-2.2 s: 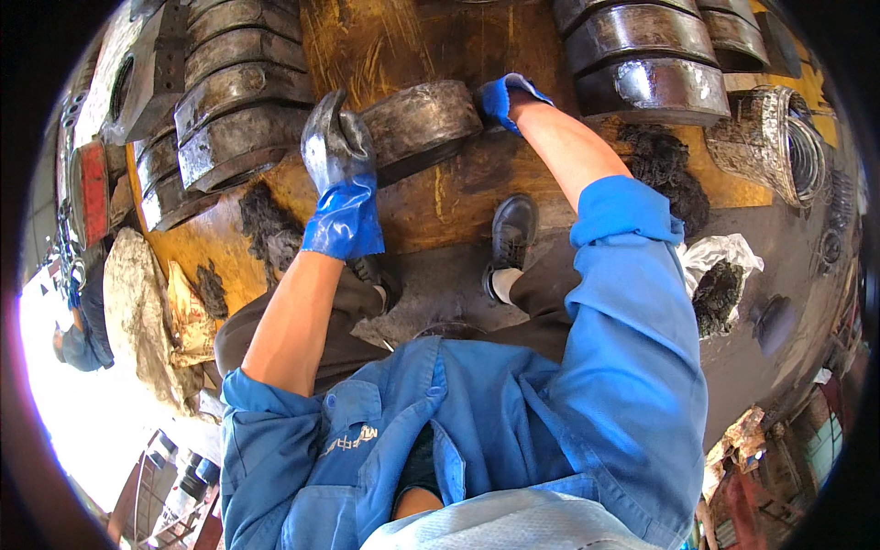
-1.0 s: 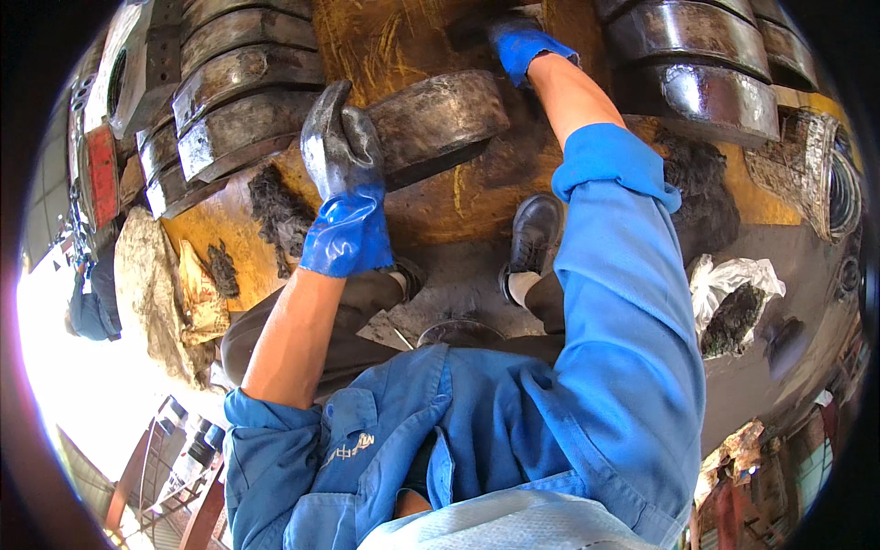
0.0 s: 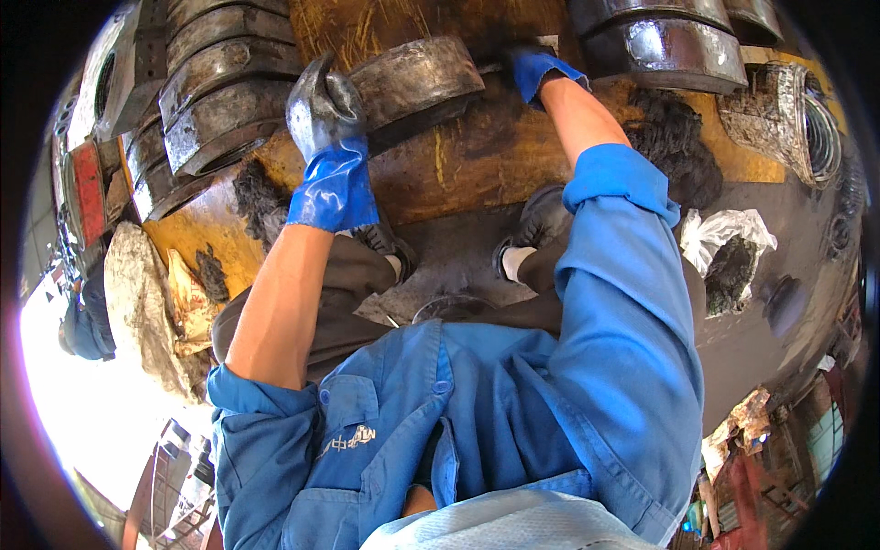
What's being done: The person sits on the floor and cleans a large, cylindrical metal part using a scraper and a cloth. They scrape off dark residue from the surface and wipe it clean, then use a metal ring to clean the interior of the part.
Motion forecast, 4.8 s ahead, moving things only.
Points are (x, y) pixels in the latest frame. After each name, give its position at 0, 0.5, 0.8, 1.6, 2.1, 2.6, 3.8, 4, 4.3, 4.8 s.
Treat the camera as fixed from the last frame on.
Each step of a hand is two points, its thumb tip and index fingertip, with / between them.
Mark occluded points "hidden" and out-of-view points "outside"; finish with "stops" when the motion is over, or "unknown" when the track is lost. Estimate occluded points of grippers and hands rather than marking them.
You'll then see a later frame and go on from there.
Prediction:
large cylindrical metal housing: (413, 88) (413, 93) (410, 94) (414, 96) (415, 96) (414, 95) (415, 101) (408, 96) (389, 95) (417, 111)
rectangular trowel scraper: (516, 55) (526, 84) (529, 101) (500, 122) (438, 164) (485, 138) (494, 175) (533, 102) (522, 18) (782, 190)
right hand: (527, 76)/(515, 64) (549, 131)/(541, 117) (541, 127)/(532, 96) (499, 131)/(493, 122) (434, 169)/(430, 170) (490, 148)/(486, 158) (493, 157)/(483, 163) (527, 101)/(521, 106) (514, 4)/(510, 10) (794, 195)/(786, 189)

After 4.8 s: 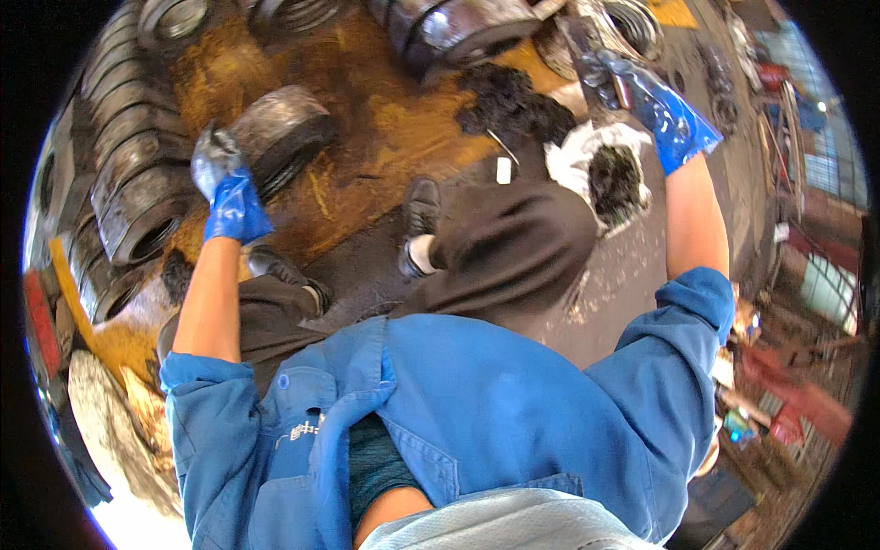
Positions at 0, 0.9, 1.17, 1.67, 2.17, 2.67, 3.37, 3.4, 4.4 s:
large cylindrical metal housing: (279, 137) (149, 336) stops
rectangular trowel scraper: (595, 71) (535, 8) (296, 40) (280, 50) (276, 53) (261, 67) (240, 131) (239, 132) (266, 191)
left hand: (220, 131)/(220, 123) (323, 141)/(318, 116) (294, 169)/(284, 137) (301, 156)/(298, 137) (290, 149)/(286, 138) (278, 146)/(277, 135) (215, 127)/(214, 124) (213, 128)/(212, 125) (250, 193)/(256, 183)
right hand: (604, 67)/(600, 70) outside (319, 16)/(295, 33) (299, 28)/(272, 46) (295, 39)/(272, 53) (272, 76)/(259, 82) (247, 164)/(248, 158) (249, 168)/(251, 161) (332, 202)/(318, 186)

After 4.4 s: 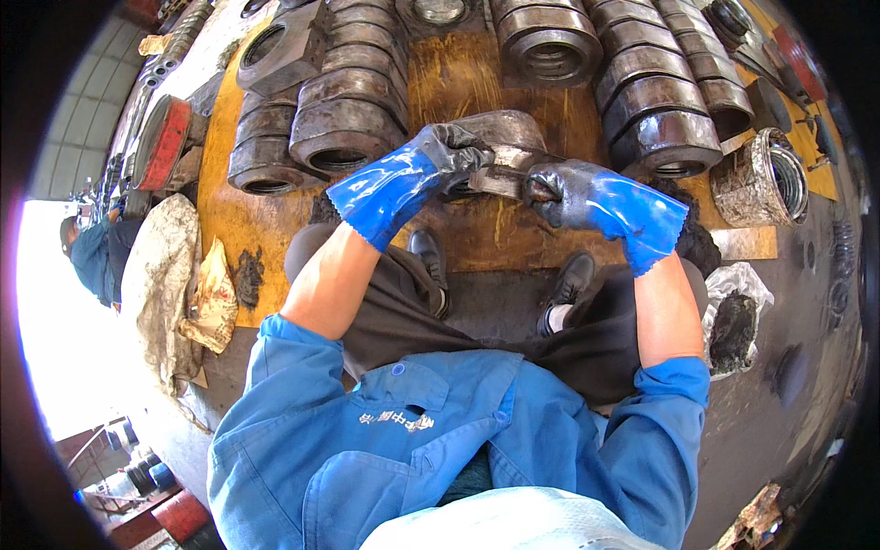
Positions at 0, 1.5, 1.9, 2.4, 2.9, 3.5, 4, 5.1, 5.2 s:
rectangular trowel scraper: (500, 172) (497, 227) (491, 227) (497, 227) (493, 222) (555, 148) (540, 165) (513, 189) (513, 190)
left hand: (486, 165)/(490, 163) (501, 209)/(509, 201) (513, 203)/(523, 194) (519, 201)/(530, 193) (528, 187)/(537, 182) (460, 169)/(460, 162) (432, 157)/(421, 150) (491, 178)/(479, 175) (488, 179)/(479, 176)
right hand: (551, 209)/(543, 193) (541, 236)/(536, 230) (525, 237)/(515, 229) (484, 233)/(472, 222) (485, 235)/(471, 221) (550, 158)/(551, 147) (533, 166)/(533, 163) (511, 187)/(512, 183) (511, 188)/(512, 183)

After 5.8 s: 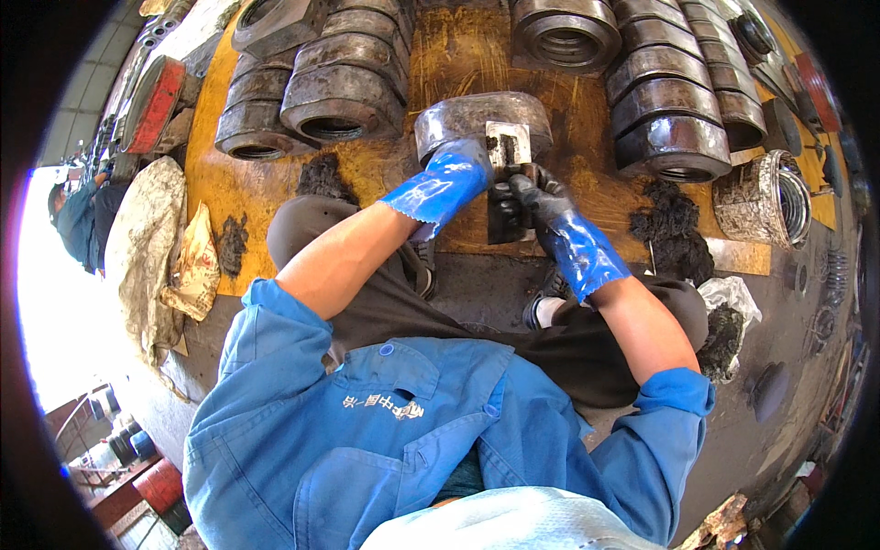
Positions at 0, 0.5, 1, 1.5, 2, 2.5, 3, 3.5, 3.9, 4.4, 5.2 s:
rectangular trowel scraper: (509, 179) (601, 139) (775, 301) (775, 384) (631, 381) (644, 378) hidden hidden hidden (612, 365) (640, 361)
left hand: (490, 163)/(481, 159) (460, 118)/(468, 104) (409, 109)/(424, 92) (406, 101)/(425, 90) (423, 96)/(435, 90) (430, 109)/(430, 105) (445, 136)/(440, 119) (459, 138)/(441, 130) (457, 153)/(433, 126) (439, 137)/(440, 129) (434, 145)/(438, 153)
right hand: (513, 176)/(509, 171) (623, 130)/(598, 129) (792, 289)/(783, 285) (761, 378)/(767, 381) (643, 368)/(646, 361) (652, 364)/(652, 361) (763, 208)/(762, 196) (535, 84)/(537, 77) (599, 79)/(599, 69) (672, 345)/(668, 345) (594, 382)/(618, 376)

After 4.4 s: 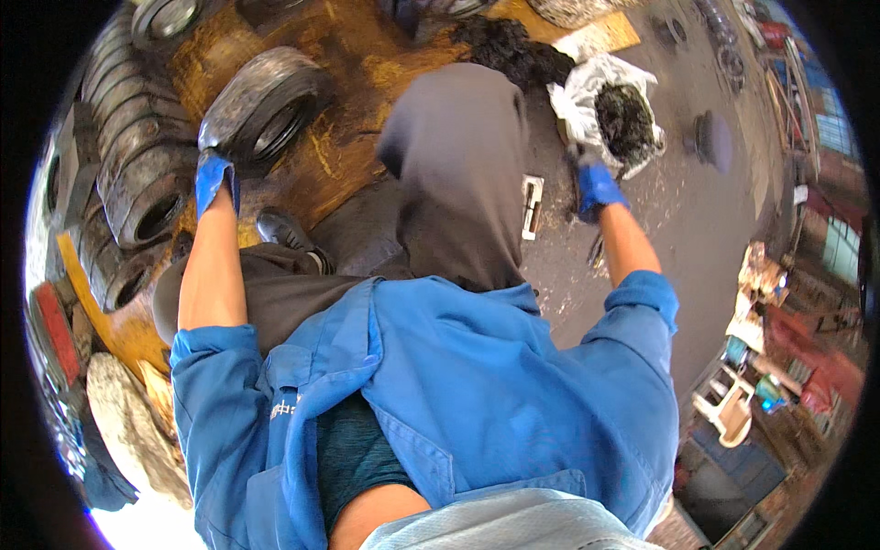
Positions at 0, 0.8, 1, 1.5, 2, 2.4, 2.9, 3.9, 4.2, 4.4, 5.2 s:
rectangular trowel scraper: (531, 206) (558, 186) (558, 201) (558, 201) (558, 201) hidden hidden hidden hidden hidden hidden
long flat blade with T-handle: (504, 127) (504, 127) (504, 127) (511, 137) (526, 129) (540, 122) (343, 63) (287, 139) stops
left hand: (229, 147)/(229, 140) (226, 159)/(235, 161) (218, 165)/(230, 163) (218, 163)/(233, 161) (219, 160)/(233, 161) (228, 145)/(235, 156) (212, 142)/(209, 144) (222, 140)/(216, 145) (222, 141)/(215, 144) (209, 150)/(201, 147) (198, 135)/(193, 148)
right hand: (575, 151)/(573, 153) (532, 231)/(551, 212) (515, 199)/(524, 186) (483, 138)/(477, 139) (527, 185)/(524, 189) (563, 132)/(549, 129) (438, 48)/(425, 23) (311, 123)/(309, 114) (301, 135)/(316, 125) (301, 146)/(314, 139) (306, 157)/(302, 149)

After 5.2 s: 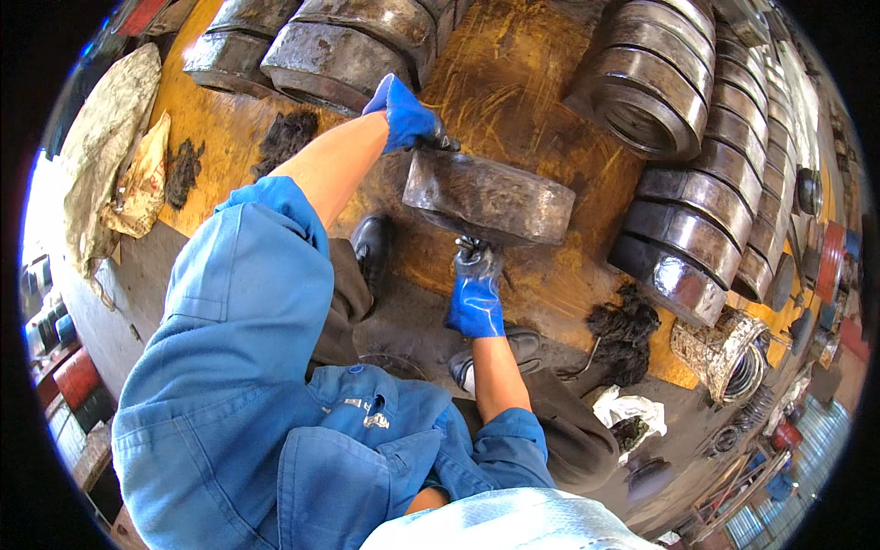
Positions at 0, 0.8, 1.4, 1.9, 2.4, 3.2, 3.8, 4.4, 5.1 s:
long flat blade with T-handle: (472, 247) (488, 253) (490, 261) (489, 261) (490, 264) (504, 296) (687, 403) (720, 408) (696, 402)
thin dark ring: hidden hidden hidden (495, 148) (492, 136) (630, 19) (683, 197) (707, 358) (685, 316)
left hand: (440, 123)/(424, 126) (452, 141)/(441, 141) (450, 135)/(439, 137) (472, 113)/(450, 112) (465, 98)/(454, 103) outside (603, 141)/(613, 123) (625, 338)/(670, 353) (654, 270)/(658, 258)
right hand: (463, 250)/(468, 239) (480, 257)/(479, 242) (487, 267)/(487, 253) (486, 268)/(485, 256) (498, 282)/(492, 266) (507, 310)/(507, 290) (649, 450)/(647, 430) (684, 458)/(688, 449) (640, 450)/(672, 440)

